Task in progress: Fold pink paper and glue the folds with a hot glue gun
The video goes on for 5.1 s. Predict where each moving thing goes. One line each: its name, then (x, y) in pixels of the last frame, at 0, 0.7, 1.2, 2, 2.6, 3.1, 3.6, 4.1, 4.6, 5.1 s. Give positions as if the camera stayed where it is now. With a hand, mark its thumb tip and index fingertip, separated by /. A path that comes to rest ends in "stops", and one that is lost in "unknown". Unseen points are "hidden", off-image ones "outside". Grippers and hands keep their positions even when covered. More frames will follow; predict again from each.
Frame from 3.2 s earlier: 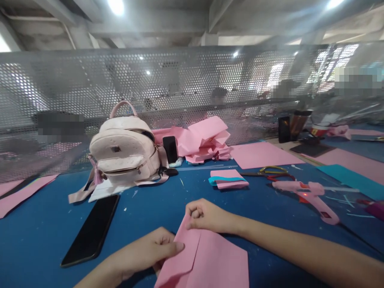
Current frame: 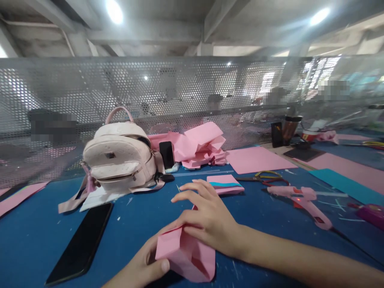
folded pink paper: (187, 253) (179, 242) (176, 250) (179, 251) (177, 250) (181, 252) (186, 247) (185, 262) (185, 226) (180, 211)
left hand: (169, 259)/(183, 223) (178, 269)/(175, 219) (179, 275)/(184, 227) (166, 251)/(181, 230) (163, 248)/(181, 236) (166, 249)/(183, 237) (164, 246)/(182, 241) (177, 255)/(192, 242) (165, 228)/(169, 243) (155, 215)/(164, 218)
right hand: (182, 221)/(180, 226) (181, 228)/(178, 231) (178, 239)/(177, 241) (179, 232)/(175, 240) (180, 231)/(174, 238) (176, 237)/(180, 240) (179, 233)/(184, 236) (174, 245)/(180, 247) (192, 187)/(193, 184) (208, 202)/(206, 208)

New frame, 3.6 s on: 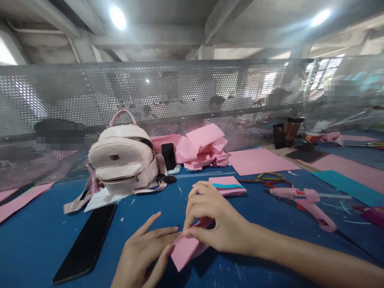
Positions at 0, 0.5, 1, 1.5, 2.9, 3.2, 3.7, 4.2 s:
folded pink paper: (189, 246) (188, 260) (188, 226) (182, 211) (181, 235) (181, 239) (185, 244) (188, 249)
left hand: (168, 245)/(185, 240) (180, 254)/(195, 242) (168, 228)/(172, 242) (159, 215)/(167, 218) (174, 234)/(180, 224) (175, 234)/(183, 227) (182, 235)/(190, 228) (193, 239)/(190, 233)
right hand: (182, 232)/(187, 235) (178, 243)/(184, 246) (195, 187)/(196, 185) (210, 203)/(209, 209) (203, 236)/(210, 234) (202, 237)/(202, 238) (199, 247)/(203, 232) (197, 252)/(208, 249)

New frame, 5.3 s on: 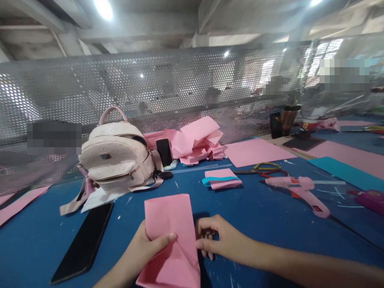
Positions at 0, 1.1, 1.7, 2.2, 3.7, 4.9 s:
folded pink paper: (172, 242) (199, 220) (198, 219) (196, 218) (185, 222) (186, 223)
left hand: (178, 233)/(178, 226) (178, 250)/(183, 215) (184, 246)/(185, 245) (185, 249)/(183, 260) (186, 267)/(184, 271) (187, 252)/(187, 260)
right hand: (192, 248)/(200, 249) (194, 246)/(196, 252) (194, 247)/(197, 250) (193, 249)/(194, 251) (196, 247)/(200, 257) (193, 259)/(194, 256)

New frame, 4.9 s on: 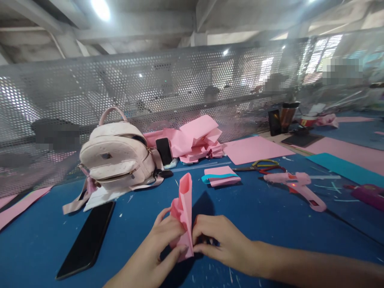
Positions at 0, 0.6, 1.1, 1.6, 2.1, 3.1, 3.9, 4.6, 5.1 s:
folded pink paper: (185, 218) (198, 219) (185, 230) (181, 232) (184, 231) (186, 231) (187, 230) (191, 235) (189, 235)
left hand: (186, 245)/(186, 252) (185, 255)/(200, 251) (189, 254)/(179, 211) (178, 248)/(180, 214) (180, 247)/(186, 220) (179, 244)/(182, 215) (174, 239)/(182, 233) (170, 237)/(179, 232) (170, 238)/(179, 233)
right hand: (192, 251)/(193, 248) (189, 260)/(192, 247) (193, 234)/(192, 234) (193, 233)/(193, 238) (194, 232)/(195, 237) (195, 234)/(196, 240) (196, 237)/(197, 239) (193, 239)/(201, 233) (192, 235)/(189, 232)

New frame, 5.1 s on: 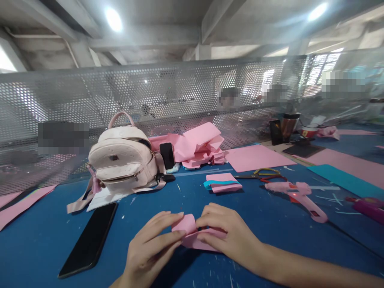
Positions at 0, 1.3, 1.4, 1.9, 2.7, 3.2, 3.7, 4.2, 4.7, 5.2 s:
folded pink paper: (193, 235) (193, 234) (193, 236) (197, 241) (182, 223) (183, 226) (182, 224) (183, 225) stops
left hand: (176, 238)/(184, 233) (187, 247)/(187, 227) (188, 251)/(190, 228) (182, 242)/(185, 212) (172, 224)/(174, 201) (168, 226)/(172, 204) (171, 229)/(170, 203) (171, 230)/(171, 204) stops
right hand: (196, 235)/(193, 234) (195, 258)/(196, 245) (196, 262)/(193, 253) (186, 243)/(186, 242) (173, 239)/(180, 231) (173, 244)/(175, 229) (172, 228)/(169, 222) (169, 234)/(173, 228) (172, 231)/(173, 228) (173, 230)/(173, 228)

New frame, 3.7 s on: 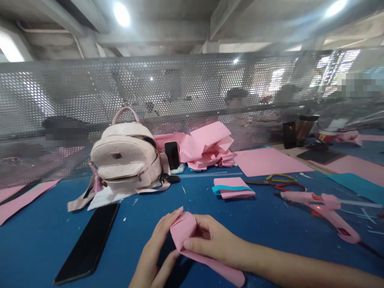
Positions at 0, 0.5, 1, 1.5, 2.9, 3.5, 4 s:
folded pink paper: (193, 242) (195, 243) (195, 245) (195, 244) (197, 257) (189, 243) (190, 244)
left hand: (180, 247)/(179, 214) (180, 248)/(180, 215) (180, 248)/(180, 217) (179, 248)/(180, 217) (179, 258)/(188, 243) (177, 254)/(185, 244) (176, 253)/(185, 244)
right hand: (182, 249)/(177, 237) (179, 256)/(182, 245) (182, 251)/(183, 246) (182, 248)/(181, 245) (184, 249)/(181, 259) (199, 251)/(205, 252) (197, 241)/(191, 244)

